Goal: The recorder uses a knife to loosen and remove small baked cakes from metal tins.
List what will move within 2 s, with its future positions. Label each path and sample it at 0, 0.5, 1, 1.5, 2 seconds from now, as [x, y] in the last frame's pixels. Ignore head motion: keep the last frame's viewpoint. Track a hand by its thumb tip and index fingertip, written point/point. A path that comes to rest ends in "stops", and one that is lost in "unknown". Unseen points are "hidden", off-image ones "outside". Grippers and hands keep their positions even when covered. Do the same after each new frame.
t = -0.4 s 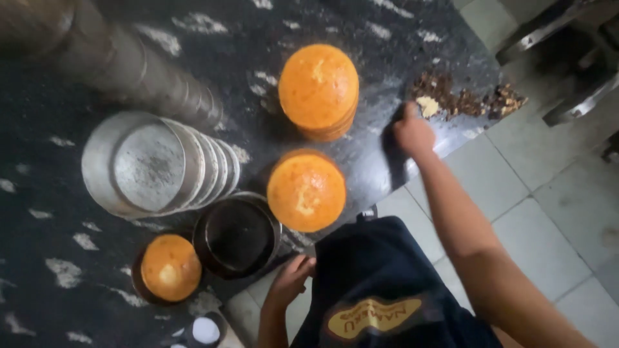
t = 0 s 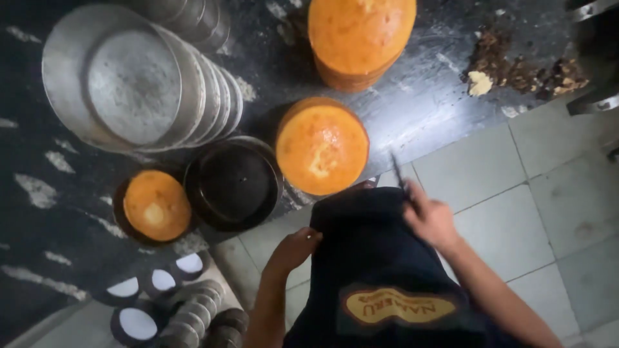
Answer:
small kitchen knife: [399, 174] [305, 200] [443, 149] [526, 121] [487, 187]
left hand: [318, 233]/[316, 235] [334, 252]/[327, 248] [345, 261]/[336, 257] [364, 267]/[353, 263] [375, 240]/[362, 231]
right hand: [407, 204]/[413, 175] [341, 227]/[323, 206] [448, 183]/[451, 158] [519, 139]/[504, 150] [486, 198]/[476, 206]

